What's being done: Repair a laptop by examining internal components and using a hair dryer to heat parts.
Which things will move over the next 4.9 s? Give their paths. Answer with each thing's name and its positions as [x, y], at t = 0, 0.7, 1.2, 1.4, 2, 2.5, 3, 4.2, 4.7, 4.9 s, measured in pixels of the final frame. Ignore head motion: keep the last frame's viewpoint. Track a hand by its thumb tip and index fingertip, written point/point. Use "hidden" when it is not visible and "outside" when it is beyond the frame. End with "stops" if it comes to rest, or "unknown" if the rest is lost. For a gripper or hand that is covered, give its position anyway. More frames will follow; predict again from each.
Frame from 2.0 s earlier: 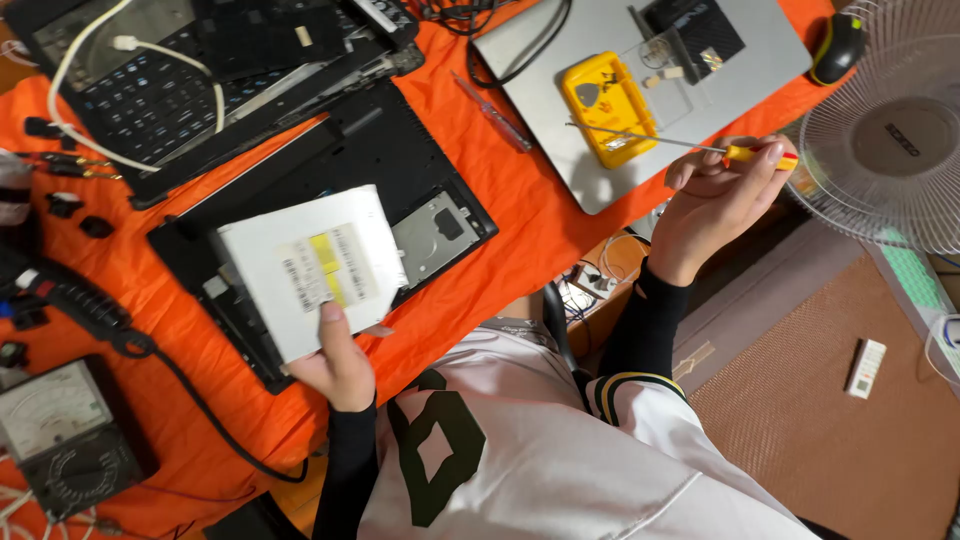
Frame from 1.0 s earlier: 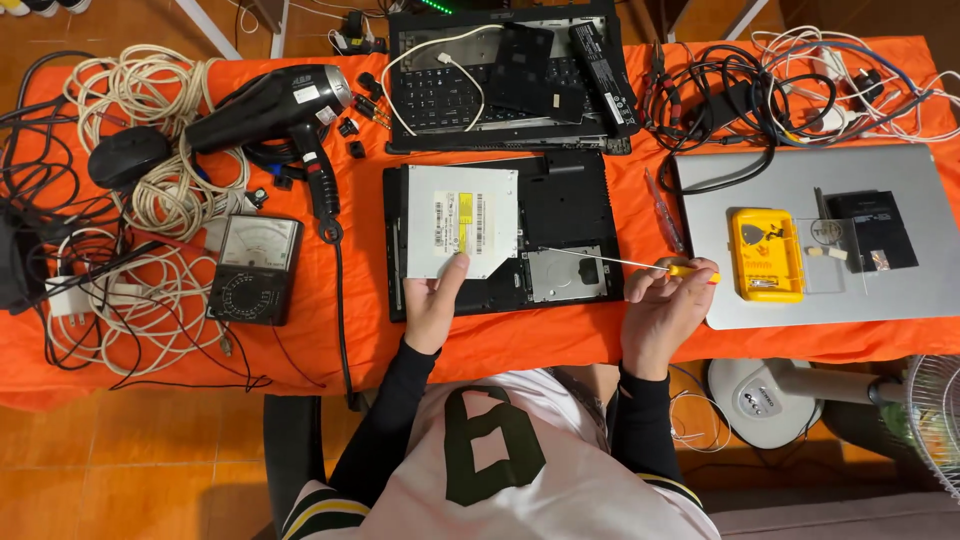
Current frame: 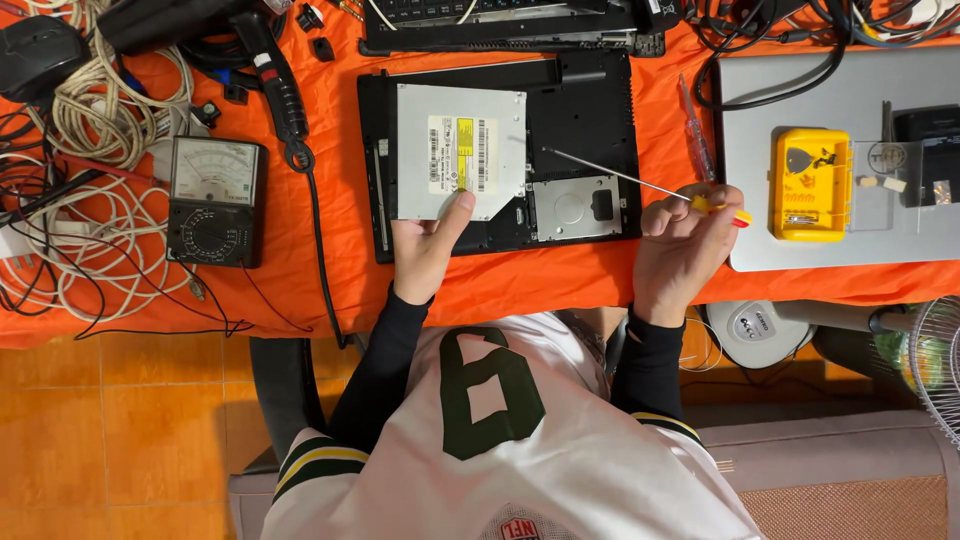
yellow and red screwdriver: [651, 186] [649, 204] [644, 206] [643, 207] [645, 209] [644, 209] [918, 233] outside outside outside
left hand: [466, 202]/[464, 181] [465, 202]/[464, 182] [471, 206]/[469, 185] [471, 207]/[467, 184] [468, 205]/[465, 185] [466, 202]/[463, 183] [459, 196]/[440, 152] [472, 190]/[450, 140] stops
right hand: [739, 209]/[709, 204] [729, 211]/[699, 206] [711, 212]/[693, 205] [710, 211]/[692, 205] [707, 218]/[692, 209] [709, 227]/[693, 218] outside/[959, 257] outside outside outside

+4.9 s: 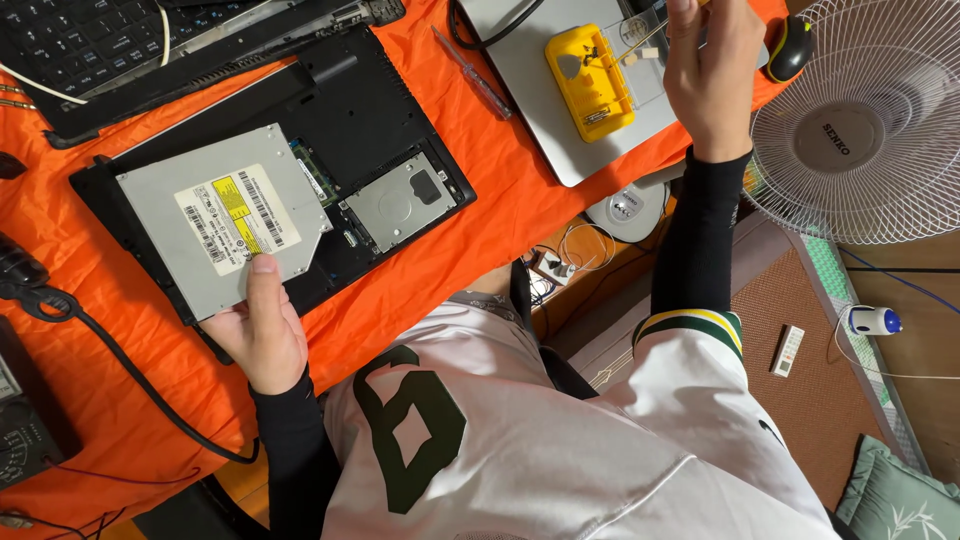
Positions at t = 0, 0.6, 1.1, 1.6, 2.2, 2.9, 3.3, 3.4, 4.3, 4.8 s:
silver laptop optical drive: [223, 219] [224, 220] [240, 223] [263, 232] stops
yellow and red screwdriver: [660, 27] [674, 27] [701, 58] [508, 175] [471, 217] [467, 227] [469, 229] stops
left hand: [267, 262]/[205, 221] [268, 264]/[202, 221] [278, 266]/[234, 232] [289, 275]/[285, 255] [287, 277]/[285, 262] stops
right hand: outside/[682, 8] [689, 4]/[690, 15] [760, 53]/[748, 44] [577, 172]/[551, 169] [537, 210]/[516, 203] [528, 230]/[512, 214] [528, 233]/[512, 216] [528, 233]/[512, 217] [523, 243]/[512, 224] [525, 247]/[513, 227]

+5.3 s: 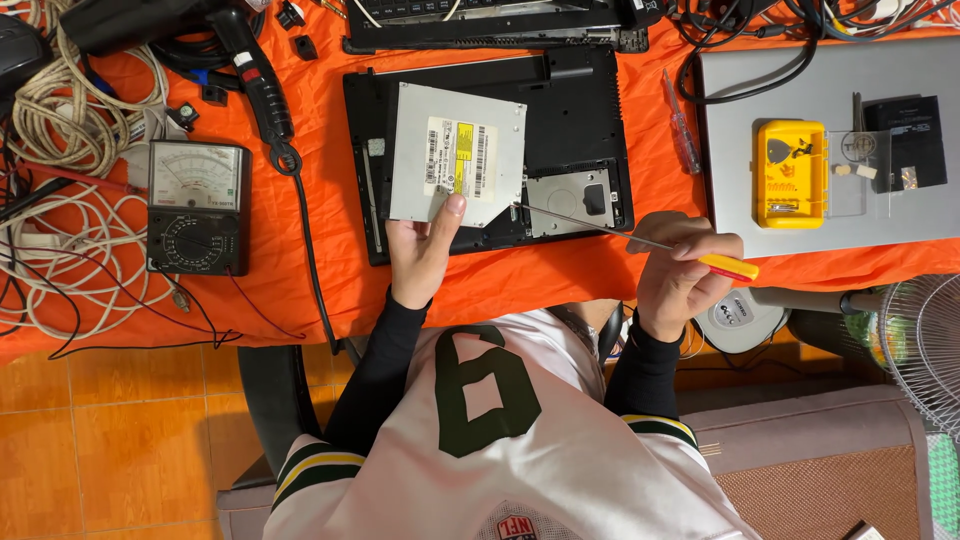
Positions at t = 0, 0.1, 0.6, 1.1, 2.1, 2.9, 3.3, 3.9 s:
yellow and red screwdriver: [639, 239] [639, 239] [639, 238] [641, 237] [630, 226] [603, 202] stops
right hand: [697, 268]/[684, 249] [696, 268]/[683, 249] [695, 270]/[683, 249] [695, 265]/[685, 246] [645, 237]/[656, 218] [618, 184]/[639, 143] [622, 184]/[631, 136] [627, 186]/[640, 141]

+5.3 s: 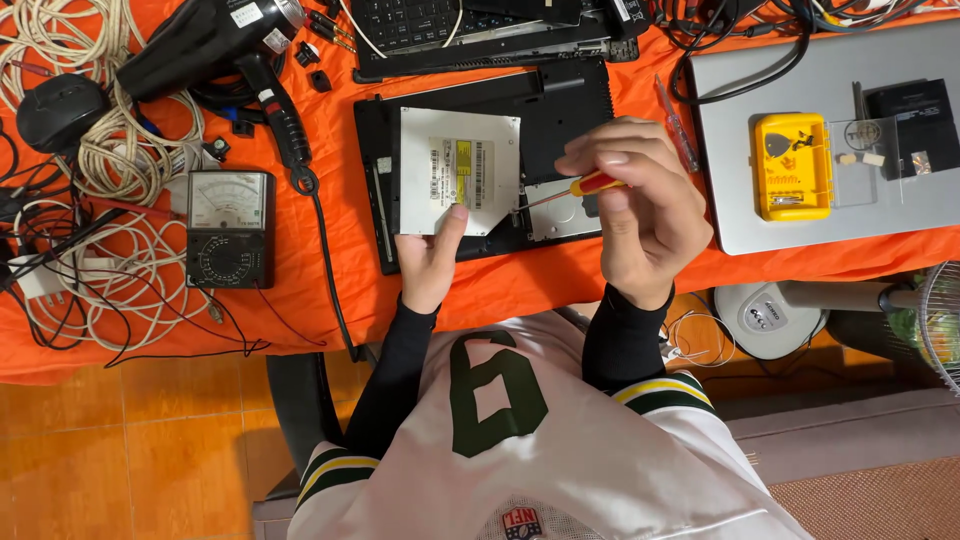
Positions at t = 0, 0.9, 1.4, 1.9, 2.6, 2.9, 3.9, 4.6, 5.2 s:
silver laptop optical drive: [458, 171] [457, 167] [452, 166] [448, 168] [446, 172] [445, 175] [446, 176] [434, 177] [433, 178]
yellow and red screwdriver: [571, 191] [569, 190] [571, 190] [566, 189] [570, 189] [569, 193] [766, 197] [947, 241] [926, 236]
left hand: [459, 212]/[456, 202] [459, 208]/[457, 203] [455, 207]/[452, 202] [452, 209]/[448, 204] [451, 211]/[445, 197] [450, 212]/[448, 201] [456, 218]/[429, 177] [451, 221]/[418, 178] [449, 222]/[413, 178]
right hand: [596, 188]/[600, 153] [573, 185]/[584, 157] [575, 192]/[598, 159] [558, 200]/[575, 171] [569, 187]/[578, 162] [577, 198]/[588, 157] [840, 215]/[895, 179] outside outside

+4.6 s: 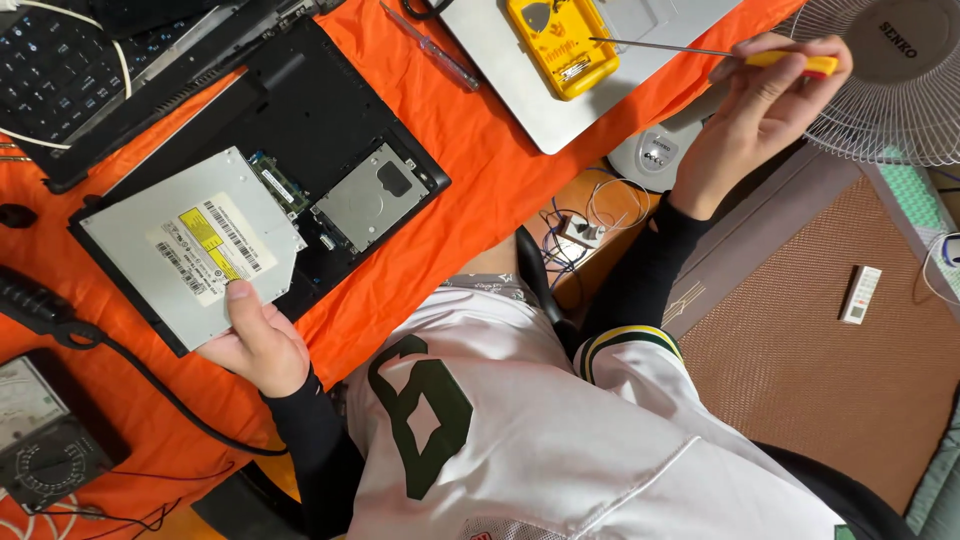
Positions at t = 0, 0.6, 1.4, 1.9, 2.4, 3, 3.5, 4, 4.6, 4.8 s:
silver laptop optical drive: [192, 247] [192, 249] [194, 252] [196, 253] [210, 246] [214, 243] [237, 243] [232, 252] [242, 250] [245, 248]
yellow and red screwdriver: [715, 52] [700, 53] [697, 57] [693, 60] [692, 61] [550, 118] [450, 190] [438, 207] stops
left hand: [243, 282]/[177, 257] [242, 284]/[171, 260] [243, 287]/[178, 261] [243, 289]/[187, 262] [247, 288]/[199, 263] [261, 290]/[258, 265] [298, 289]/[280, 265] [299, 291]/[275, 268] [315, 291]/[285, 277] [317, 289]/[290, 278]
right hand: [803, 60]/[801, 41] [779, 55]/[776, 45] [773, 61]/[772, 48] [768, 60]/[766, 51] [779, 63]/[774, 54] [636, 107]/[639, 74] [516, 157]/[526, 143] [494, 177]/[503, 165] [508, 171]/[516, 162] [500, 175]/[509, 164]

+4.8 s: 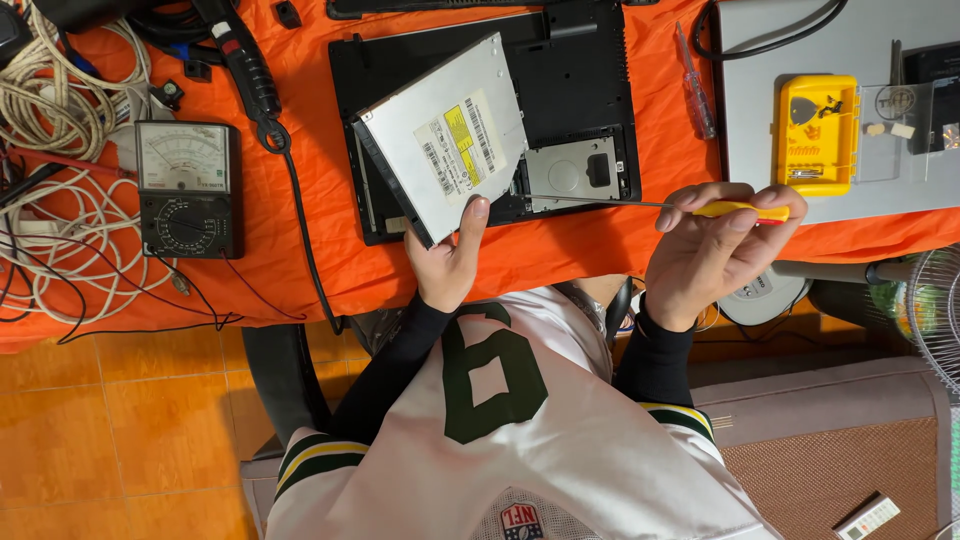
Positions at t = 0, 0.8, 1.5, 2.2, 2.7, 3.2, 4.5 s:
silver laptop optical drive: [444, 137] [451, 140] [454, 143] [464, 149] [479, 157] [490, 162] [444, 133]
left hand: [480, 210]/[458, 185] [486, 212]/[461, 187] [488, 215]/[462, 188] [487, 219]/[464, 191] [486, 225]/[466, 199] [487, 226]/[475, 207] [469, 211]/[460, 185]
right hand: [750, 210]/[752, 204] [742, 207]/[741, 202] [738, 207]/[739, 201] [738, 204]/[735, 199] [736, 202]/[734, 199] [735, 199]/[733, 196] [764, 184]/[750, 181]

